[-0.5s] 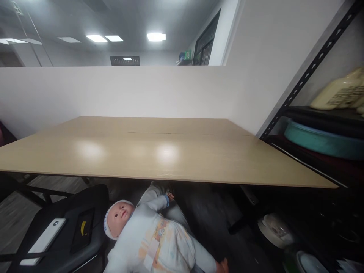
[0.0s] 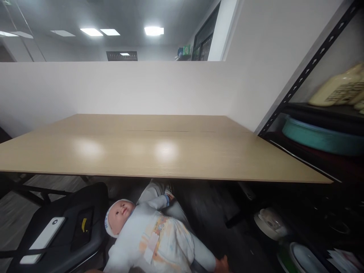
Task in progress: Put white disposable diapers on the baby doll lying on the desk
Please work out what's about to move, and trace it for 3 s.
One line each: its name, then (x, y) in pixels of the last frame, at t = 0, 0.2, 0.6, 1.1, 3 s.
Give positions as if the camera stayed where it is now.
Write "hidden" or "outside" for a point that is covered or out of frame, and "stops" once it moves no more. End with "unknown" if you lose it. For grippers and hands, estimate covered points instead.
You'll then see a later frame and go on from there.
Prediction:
baby doll in white outfit: (141, 227) (141, 227) (141, 227) (141, 227) (146, 239)
white diaper with orange print: (167, 243) (167, 243) (167, 243) (168, 240) outside

